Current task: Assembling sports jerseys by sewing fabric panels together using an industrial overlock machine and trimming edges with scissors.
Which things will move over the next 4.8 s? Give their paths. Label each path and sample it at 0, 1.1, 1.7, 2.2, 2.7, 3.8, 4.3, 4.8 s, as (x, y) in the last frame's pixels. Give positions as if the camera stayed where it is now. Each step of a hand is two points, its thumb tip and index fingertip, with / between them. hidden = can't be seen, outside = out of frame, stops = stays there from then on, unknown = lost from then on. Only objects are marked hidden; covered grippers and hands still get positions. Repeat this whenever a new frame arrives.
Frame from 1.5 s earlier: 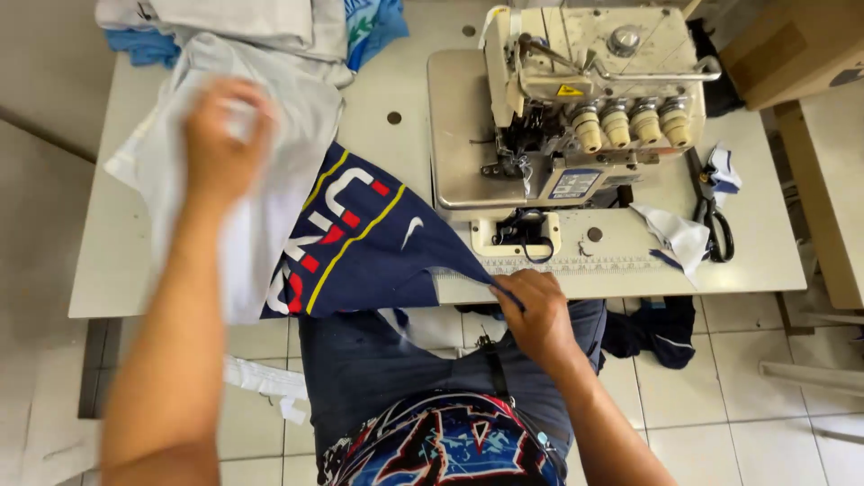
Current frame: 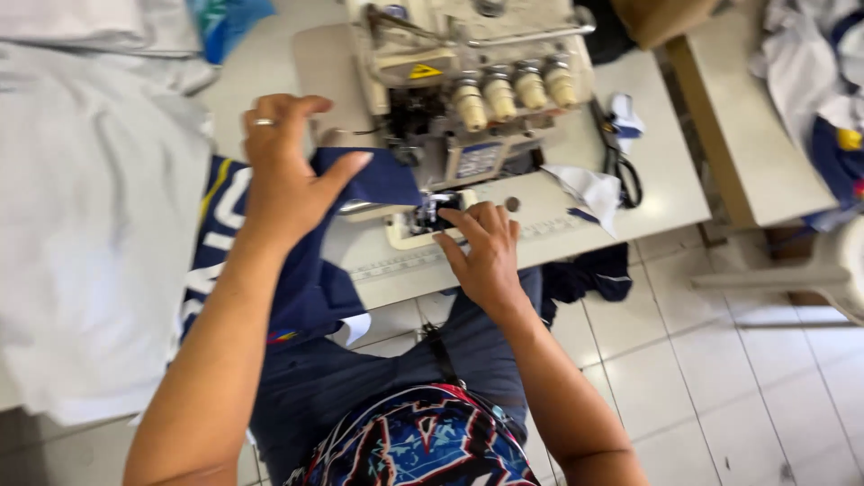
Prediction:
small white and navy fabric piece: (589, 193) (565, 211) (550, 211) (544, 204) (543, 208) (419, 261) (378, 245) (378, 235)
small white and navy fabric piece: hidden hidden hidden (553, 246) (656, 221) (551, 207) stops
left hand: (369, 161)/(328, 109) (472, 302)/(463, 281) (553, 238)/(532, 223) (531, 231)/(520, 229) (533, 205)/(520, 210) (417, 248)/(405, 269) (372, 227)/(374, 232) (369, 212)/(368, 231)
right hand: (444, 233)/(447, 220) (575, 226)/(582, 220) (587, 206)/(581, 198) (558, 231)/(559, 225) (691, 209)/(688, 218) (442, 263)/(428, 250) (411, 232)/(400, 238) (396, 238)/(395, 233)

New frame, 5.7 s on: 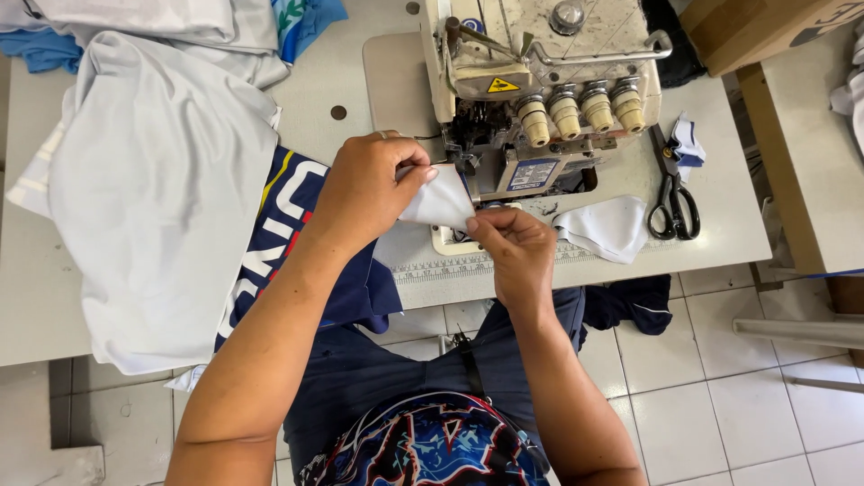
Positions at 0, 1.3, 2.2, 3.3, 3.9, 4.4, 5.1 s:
navy and white jersey panel with UNO lettering: (254, 236) (251, 240) (247, 242) (270, 225) stops
small white and navy fabric piece: (437, 200) (440, 179) (404, 116) stops
small white and navy fabric piece: (603, 227) (603, 227) (603, 227) (603, 227) (603, 227) (609, 227) (571, 270)
left hand: (425, 167)/(428, 174) (442, 178)/(439, 163) (392, 175)/(388, 157) (417, 167)/(404, 140) (463, 267)/(454, 245) (504, 305)/(494, 287) (587, 314)/(582, 224)
right hand: (465, 222)/(472, 221) (467, 203)/(463, 187) (412, 330)/(410, 318) (474, 209)/(506, 188) (663, 229)/(662, 230) (647, 208)/(650, 210) (592, 276)/(586, 272)

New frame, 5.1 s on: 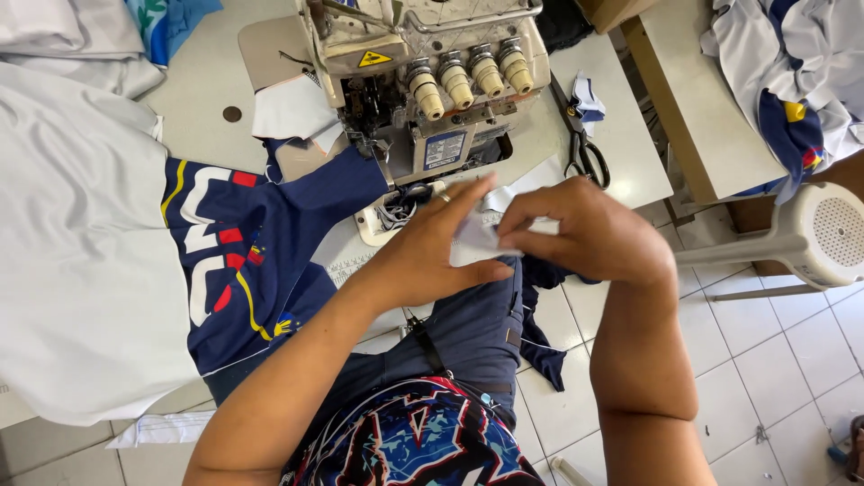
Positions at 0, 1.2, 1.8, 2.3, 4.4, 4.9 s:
small white and navy fabric piece: (479, 238) (356, 180) (355, 182) (341, 184) hidden hidden
left hand: (505, 277)/(489, 192) (351, 151)/(357, 151) (361, 151)/(367, 152) (335, 168)/(323, 137) unknown
right hand: (506, 240)/(501, 238) (381, 201)/(399, 188) (383, 194)/(373, 180) (369, 204)/(358, 200) unknown

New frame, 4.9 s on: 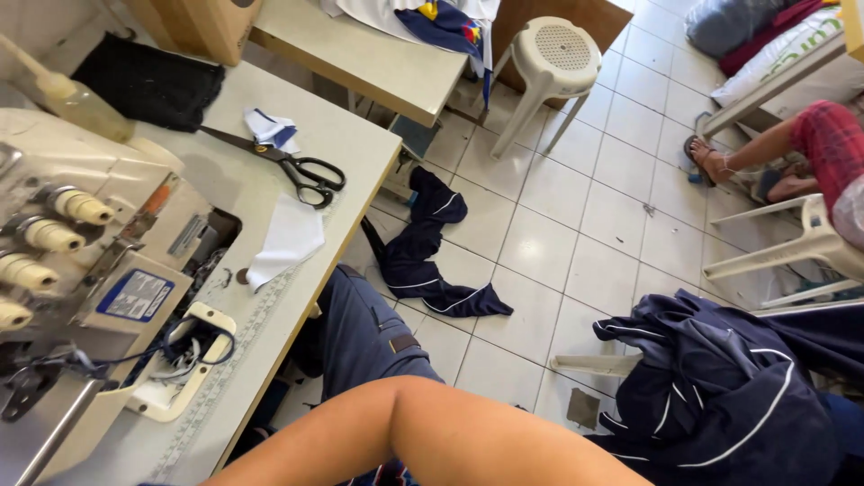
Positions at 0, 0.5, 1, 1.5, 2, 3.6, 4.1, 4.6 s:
navy jersey panel with small yellow 21: hidden outside outside (80, 441) (118, 452) (78, 400) stops

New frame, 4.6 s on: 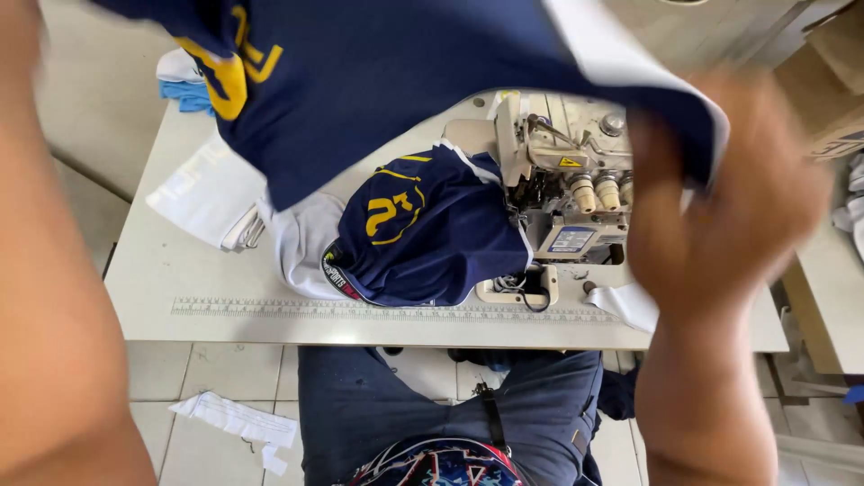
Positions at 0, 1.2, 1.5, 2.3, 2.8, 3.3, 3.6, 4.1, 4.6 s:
navy jersey panel with small yellow 21: (412, 229) (412, 229) (412, 229) (412, 229) (412, 229) (412, 229) (422, 198) (441, 142) hidden
navy and white jersey panel with large yellow number: (351, 81) (367, 215) (385, 239) (397, 238) (390, 235) (365, 226) (364, 220) (361, 212) (338, 202)
left hand: (21, 24)/(56, 15) (479, 301)/(465, 296) (418, 266)/(417, 262) (490, 178)/(483, 186) (481, 200)/(475, 199) (477, 184)/(476, 183) (492, 176)/(483, 154) (512, 247)/(499, 184) (490, 210)/(480, 145)
right hand: (640, 105)/(664, 113) (497, 316)/(495, 305) (535, 334)/(533, 331) (525, 313)/(528, 318) (518, 349)/(536, 347) (521, 320)/(542, 318) (519, 314)/(538, 311) (518, 275)/(518, 268) (513, 299)/(516, 279)

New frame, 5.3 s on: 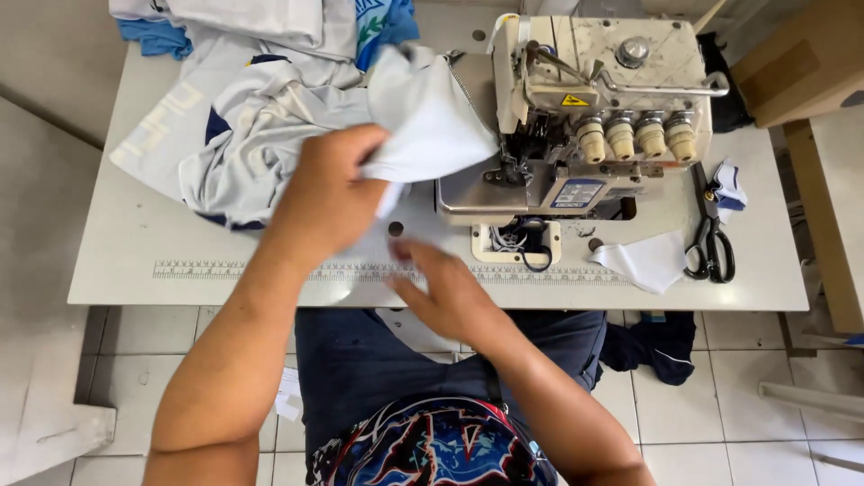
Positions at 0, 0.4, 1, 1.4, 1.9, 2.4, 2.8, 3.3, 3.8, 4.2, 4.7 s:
navy jersey panel with small yellow 21: hidden (363, 293) (394, 221) (372, 237) (387, 230) (455, 269) (462, 245) (471, 242) (479, 206) stops
navy and white jersey panel with large yellow number: (297, 135) (365, 143) (289, 264) (271, 261) (307, 246) (307, 246) (307, 246) (307, 246) (374, 255) (370, 285) (409, 278)
left hand: (399, 166)/(406, 174) (344, 104)/(359, 99) (407, 299)/(423, 287) (285, 292)/(288, 280) (427, 320)/(430, 250) (470, 221)/(459, 229) (493, 178)/(457, 183) (494, 155)/(470, 160) (449, 133)/(441, 168) (488, 243)/(486, 225) (461, 215)/(471, 215)
right hand: (390, 278)/(389, 249) (439, 311)/(417, 297) (485, 276)/(484, 265) (446, 339)/(454, 292) (473, 276)/(461, 279) (526, 265)/(511, 279) (493, 251)/(485, 248) (499, 241)/(493, 240) (517, 260)/(538, 239) (459, 248)/(455, 239) (490, 267)/(500, 229)

